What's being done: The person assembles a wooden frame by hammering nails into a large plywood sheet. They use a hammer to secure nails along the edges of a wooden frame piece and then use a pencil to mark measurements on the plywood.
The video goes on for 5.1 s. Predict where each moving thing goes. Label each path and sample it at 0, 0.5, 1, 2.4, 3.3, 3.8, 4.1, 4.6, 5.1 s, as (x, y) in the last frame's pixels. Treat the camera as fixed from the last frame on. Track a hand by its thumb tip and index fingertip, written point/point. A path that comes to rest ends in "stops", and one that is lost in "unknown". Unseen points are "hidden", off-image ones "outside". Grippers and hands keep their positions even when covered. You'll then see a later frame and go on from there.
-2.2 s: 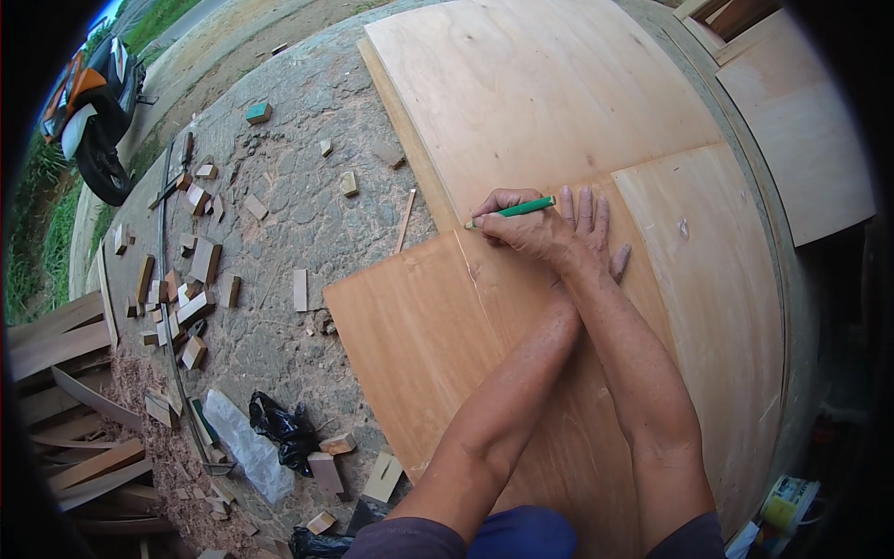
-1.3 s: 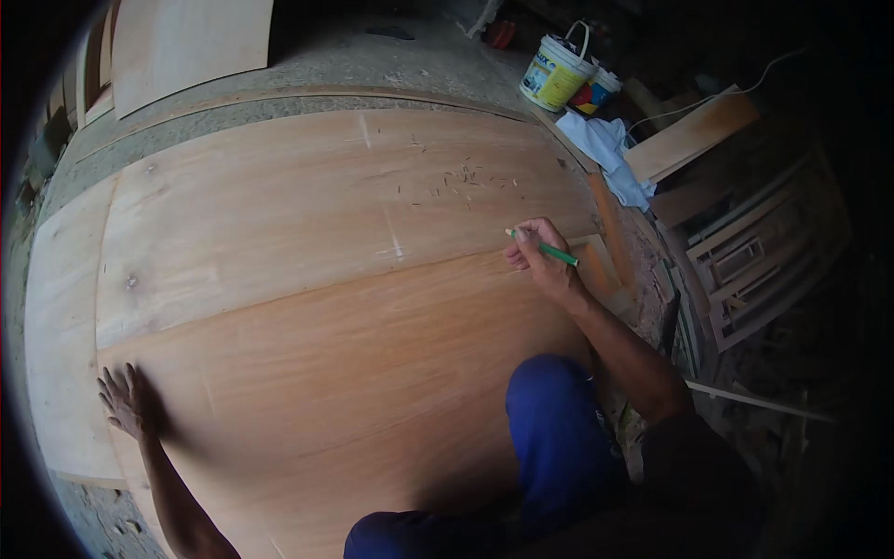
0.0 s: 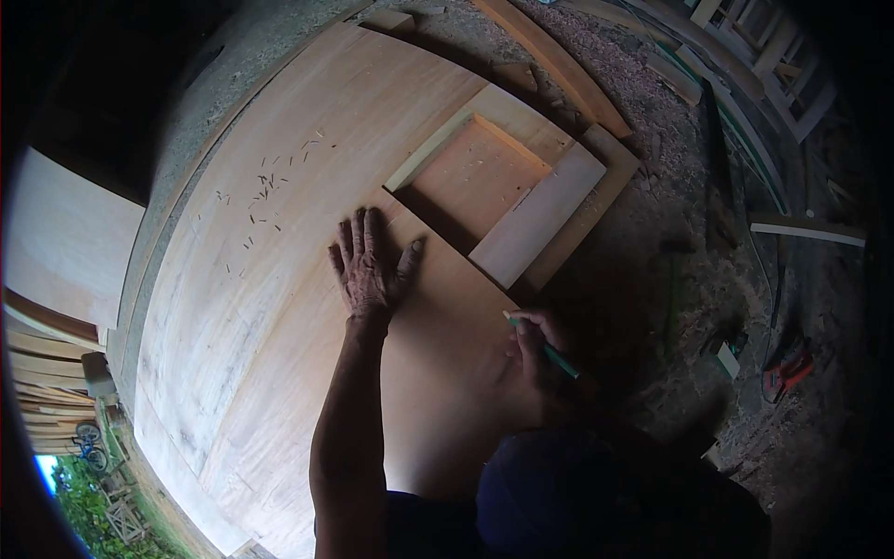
green pencil: (543, 347) (541, 330) (540, 328) (560, 313) (553, 286) (426, 313) (357, 366) (459, 244) hidden
smaller reddish plywood sheet: (356, 426) (356, 426) (356, 426) (356, 426) (316, 384) (265, 401) (244, 433) (232, 443) (232, 443)
right hand: (520, 324)/(517, 313) (518, 309)/(517, 303) (518, 307)/(517, 303) (537, 297)/(537, 275) (517, 281)/(519, 284) (426, 326)/(426, 311) (348, 376)/(353, 363) (437, 235)/(435, 220) (495, 104)/(499, 100)

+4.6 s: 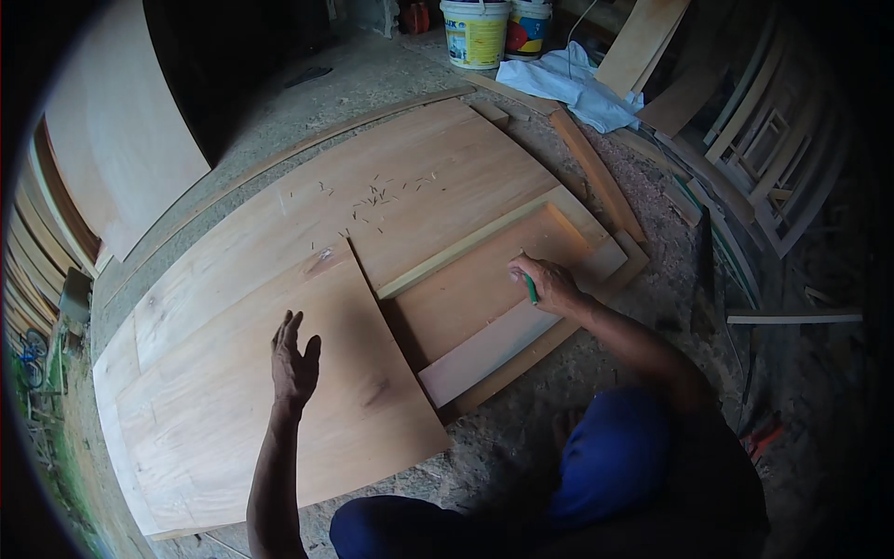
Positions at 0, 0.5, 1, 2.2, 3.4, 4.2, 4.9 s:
green pencil: (529, 286) hidden hidden (400, 128) (530, 205) (495, 285) (479, 355)
smaller reddish plywood sheet: (251, 419) (251, 419) (251, 419) (251, 419) (251, 419) (250, 420) (280, 412)
long wooden straightedge strip: (240, 183) (240, 183) (240, 183) (240, 196) (278, 233) (231, 341) (350, 443)
left hand: (314, 343)/(295, 315) (457, 239)/(441, 211) (370, 157)/(347, 150) (373, 163)/(350, 159) (466, 301)/(473, 270) (317, 470)/(321, 476) (269, 474)/(255, 496)
right hand: (516, 276)/(516, 265) (561, 203)/(563, 201) (569, 201)/(569, 201) (399, 129)/(393, 115) (519, 230)/(489, 182) (488, 307)/(459, 274) (478, 383)/(456, 348)

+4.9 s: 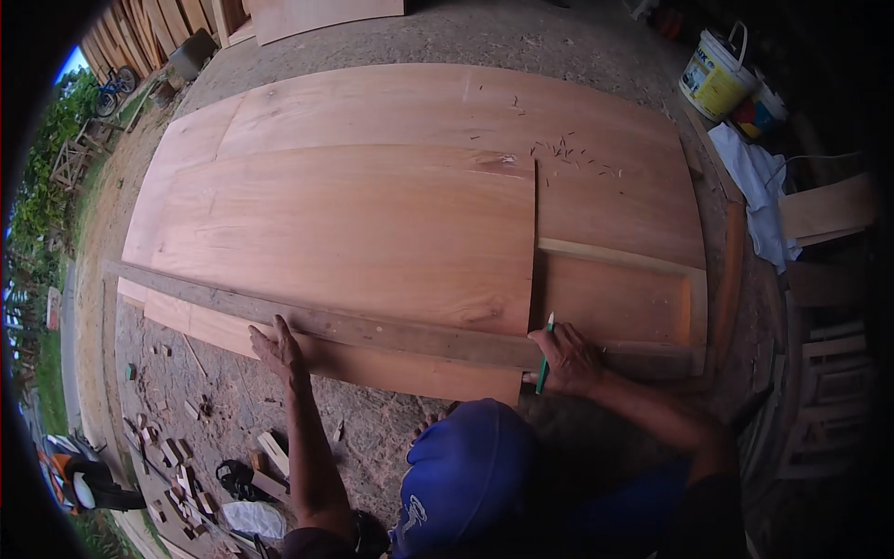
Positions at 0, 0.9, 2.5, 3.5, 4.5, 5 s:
green pencil: (545, 355) (545, 308) (568, 321) (557, 311) (550, 316) (548, 319)
long wooden straightedge strip: (363, 331) (374, 299) (234, 262) (314, 292) (345, 299) (341, 297)
left hand: (278, 319)/(249, 328) (255, 266)/(221, 282) (226, 254)/(200, 264) (216, 259)/(193, 270) (215, 252)/(192, 264) (215, 253)/(191, 263)
right hand: (524, 377)/(532, 334) (528, 324)/(531, 286) (545, 344)/(557, 288) (541, 332)/(545, 292) (535, 336)/(540, 296) (536, 338)/(538, 294)

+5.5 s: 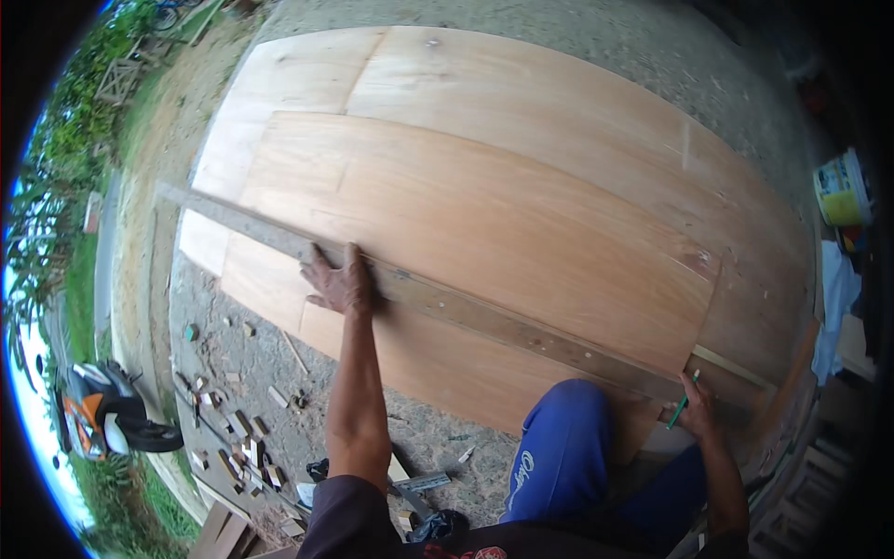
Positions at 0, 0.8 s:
long wooden straightedge strip: (436, 303) (406, 288)

